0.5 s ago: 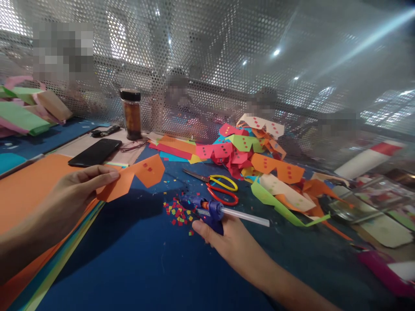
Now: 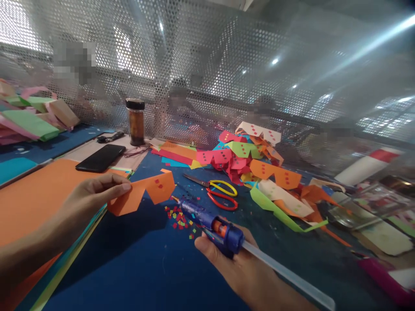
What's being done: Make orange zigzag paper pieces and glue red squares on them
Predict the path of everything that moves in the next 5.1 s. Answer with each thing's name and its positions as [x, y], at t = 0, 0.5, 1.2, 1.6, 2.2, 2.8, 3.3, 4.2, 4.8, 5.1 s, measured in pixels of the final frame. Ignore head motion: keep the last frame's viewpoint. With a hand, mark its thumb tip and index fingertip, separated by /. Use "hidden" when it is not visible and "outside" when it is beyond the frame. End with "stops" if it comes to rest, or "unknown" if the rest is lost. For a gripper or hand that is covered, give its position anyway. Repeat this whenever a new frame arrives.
orange zigzag paper glasses with red dots: [144, 189] [147, 195] [148, 196] [148, 197] [148, 194] [147, 194] [148, 194] [148, 197] [175, 225] [183, 221]
blue hot glue gun: [211, 225] [200, 236] [196, 240] [196, 241] [198, 242] [196, 241] [198, 241] [201, 236] [241, 206] [242, 202]
left hand: [133, 183]/[124, 199] [136, 188]/[129, 201] [137, 190]/[131, 201] [138, 191]/[133, 201] [138, 188]/[131, 200] [137, 187]/[129, 200] [136, 188]/[128, 200] [139, 189]/[132, 201] [164, 212]/[157, 219] [162, 211]/[162, 210]
right hand: [200, 238]/[202, 240] [192, 246]/[210, 254] [197, 245]/[204, 251] [199, 245]/[199, 250] [198, 251]/[202, 251] [197, 249]/[202, 251] [198, 248]/[203, 250] [196, 244]/[205, 248] [215, 217]/[219, 224] [219, 214]/[221, 218]

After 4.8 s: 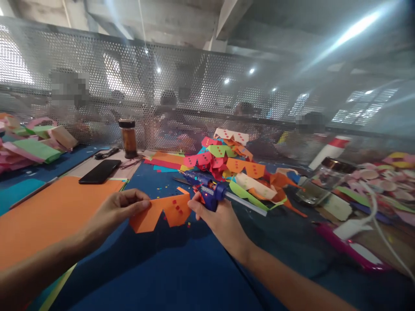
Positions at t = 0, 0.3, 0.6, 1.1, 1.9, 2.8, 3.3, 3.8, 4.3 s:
orange zigzag paper glasses with red dots: [161, 209] [169, 207] [170, 205] [165, 200] [167, 203] [166, 203] [166, 202] [164, 200] [148, 174]
blue hot glue gun: [207, 189] [210, 187] [210, 185] [205, 193] [176, 229] [176, 229] [177, 229] [180, 222] [197, 202]
left hand: [153, 201]/[149, 208] [152, 201]/[153, 203] [149, 201]/[147, 206] [148, 197]/[146, 205] [149, 200]/[147, 207] [149, 200]/[147, 208] [149, 201]/[147, 208] [148, 197]/[146, 205] [132, 181]/[129, 183]
right hand: [189, 199]/[194, 205] [194, 197]/[196, 201] [194, 194]/[197, 198] [194, 200]/[198, 210] [174, 236]/[183, 236] [176, 232]/[184, 236] [178, 233]/[185, 236] [172, 229]/[186, 235] [184, 213]/[188, 222]

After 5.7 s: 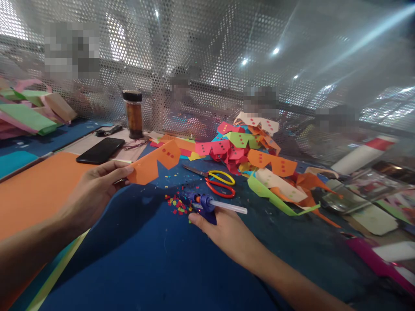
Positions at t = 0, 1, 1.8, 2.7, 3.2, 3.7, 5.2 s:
orange zigzag paper glasses with red dots: [156, 161] [170, 180] [177, 197] [178, 199] [178, 198] [177, 198] [176, 195]
blue hot glue gun: [200, 204] [206, 222] [193, 239] stops
left hand: [136, 167]/[133, 170] [148, 180]/[146, 186] [155, 193]/[152, 201] [157, 195]/[153, 204] [155, 195]/[152, 204] [156, 193]/[153, 202] [153, 190]/[150, 201]
right hand: [191, 214]/[190, 207] [192, 232]/[206, 241] [195, 242]/[196, 246] [197, 238]/[197, 246] [196, 238]/[198, 246] [195, 240]/[197, 245] [198, 240]/[203, 250]

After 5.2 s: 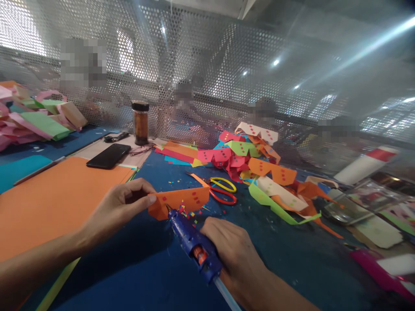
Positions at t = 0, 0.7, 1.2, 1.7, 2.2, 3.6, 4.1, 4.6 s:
orange zigzag paper glasses with red dots: [180, 200] [180, 199] [178, 197] [168, 176] [160, 165] hidden [176, 191] [178, 202]
blue hot glue gun: [193, 244] [193, 243] [200, 234] [216, 213] [207, 213] [209, 211] [201, 242] [193, 257]
left hand: [159, 194]/[156, 205] [159, 194]/[156, 205] [159, 193]/[156, 202] [147, 177]/[146, 182] [140, 170]/[137, 174] unknown
right hand: [201, 244]/[205, 254] [199, 243]/[206, 255] [192, 242]/[208, 248] [204, 227]/[204, 223] [198, 222]/[200, 225] [198, 223]/[199, 225] [197, 244]/[203, 248] [192, 255]/[202, 253]

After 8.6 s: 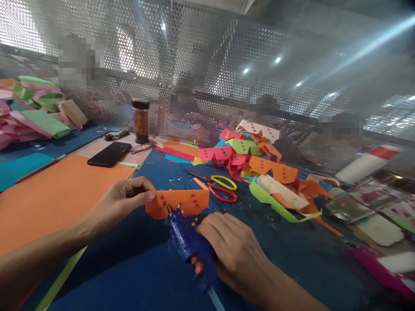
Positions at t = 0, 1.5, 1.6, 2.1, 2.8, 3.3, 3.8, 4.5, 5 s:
right hand: [196, 246]/[198, 241] [193, 250]/[198, 241] [193, 250]/[198, 241] [195, 247]/[198, 241] [194, 249]/[199, 245] [194, 250]/[201, 249] [196, 246]/[204, 249] stops

